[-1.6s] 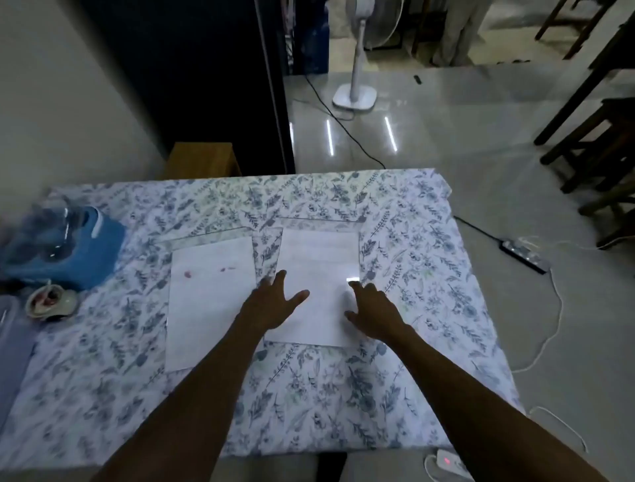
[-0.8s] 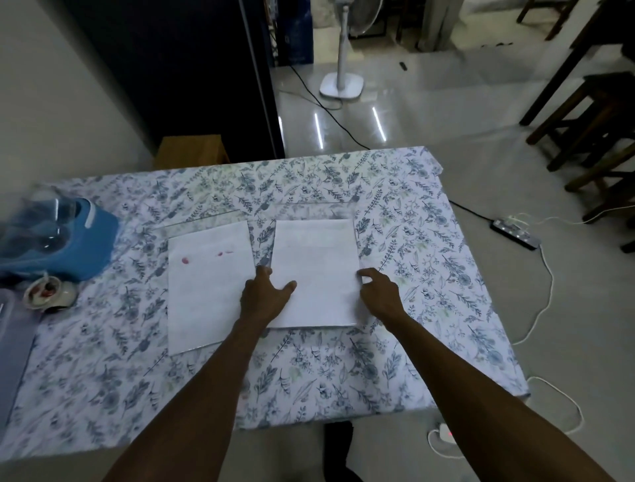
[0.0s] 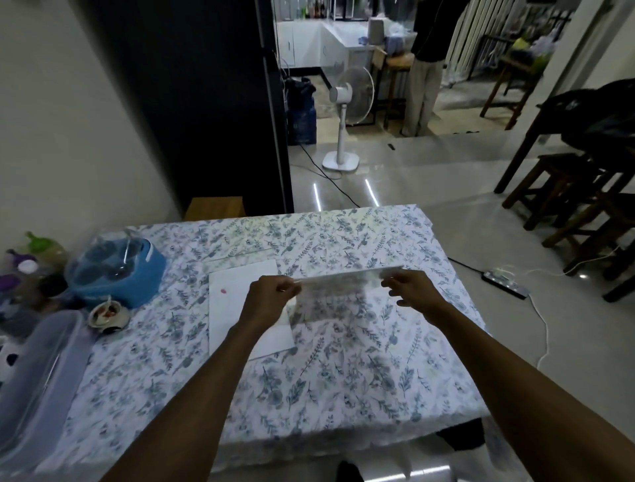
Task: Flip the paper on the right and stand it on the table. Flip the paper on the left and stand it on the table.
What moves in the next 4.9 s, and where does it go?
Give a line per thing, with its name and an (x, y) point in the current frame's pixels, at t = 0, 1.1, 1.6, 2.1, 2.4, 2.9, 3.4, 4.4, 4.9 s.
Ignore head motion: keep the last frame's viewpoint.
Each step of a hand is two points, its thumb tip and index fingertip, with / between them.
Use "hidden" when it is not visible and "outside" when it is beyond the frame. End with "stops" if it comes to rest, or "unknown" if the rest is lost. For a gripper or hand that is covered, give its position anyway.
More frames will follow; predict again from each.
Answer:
Thai food menu in acrylic stand: (347, 279) (329, 250) stops
Chinese food menu in acrylic stand: (241, 308) (241, 308) (241, 308) (241, 308) (244, 313) (226, 334) (210, 341) (204, 288) (205, 285)
left hand: (299, 287)/(296, 293) (295, 235)/(287, 240) (268, 260)/(256, 258) (216, 333)/(205, 331) (204, 347)/(206, 341) (163, 372)/(178, 360) (145, 365)/(148, 359) (152, 277)/(153, 282) (158, 280)/(160, 282)
right hand: (390, 280)/(383, 281) (362, 237)/(365, 245) (339, 255)/(352, 260) (274, 329)/(287, 326) (276, 339)/(286, 329) (288, 355)/(273, 346) (261, 334)/(261, 329) (240, 259)/(247, 263) (244, 261)/(249, 265)

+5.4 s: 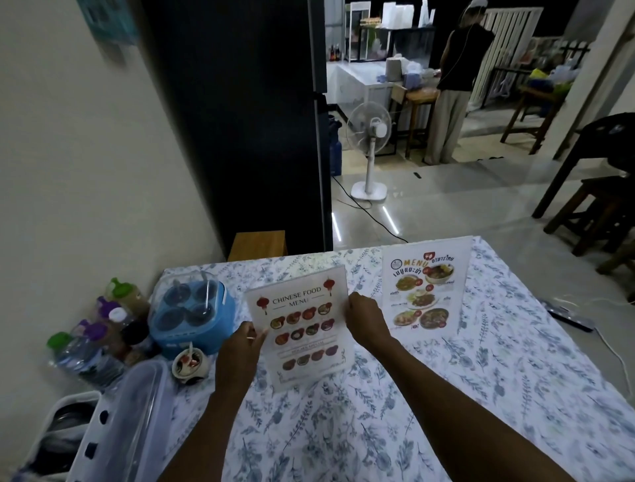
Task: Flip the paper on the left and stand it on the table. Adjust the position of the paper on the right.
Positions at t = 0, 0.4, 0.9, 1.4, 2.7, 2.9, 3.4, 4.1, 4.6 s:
Thai food menu in acrylic stand: (424, 290) (424, 290) (424, 290) (424, 290) (440, 274) (458, 252) (478, 229) (458, 216) (458, 214)
left hand: (266, 327)/(259, 337) (288, 377)/(265, 367) (375, 350)/(353, 342) (405, 328)/(379, 313) (417, 280)/(406, 275) (437, 259)/(425, 256) (463, 233)/(450, 234) (443, 222)/(434, 223) (441, 224)/(425, 225)
right hand: (350, 310)/(351, 312) (376, 325)/(379, 318) (451, 318)/(452, 315) (480, 315)/(482, 309) (480, 285)/(479, 282) (500, 266)/(498, 261) (509, 241)/(508, 238) (487, 229)/(489, 227) (492, 231)/(496, 229)

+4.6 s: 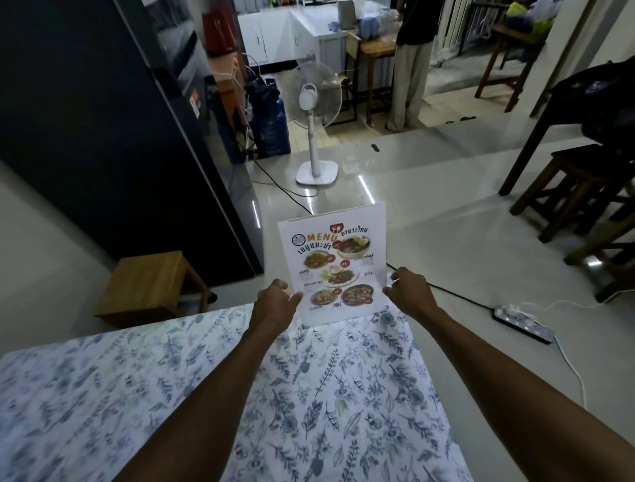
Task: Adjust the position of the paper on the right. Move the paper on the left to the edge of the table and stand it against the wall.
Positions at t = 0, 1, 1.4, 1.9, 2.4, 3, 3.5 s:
left hand: (301, 291)/(285, 287) outside outside outside outside outside outside
right hand: (385, 289)/(395, 283) outside outside outside outside (21, 399)/(42, 392) outside

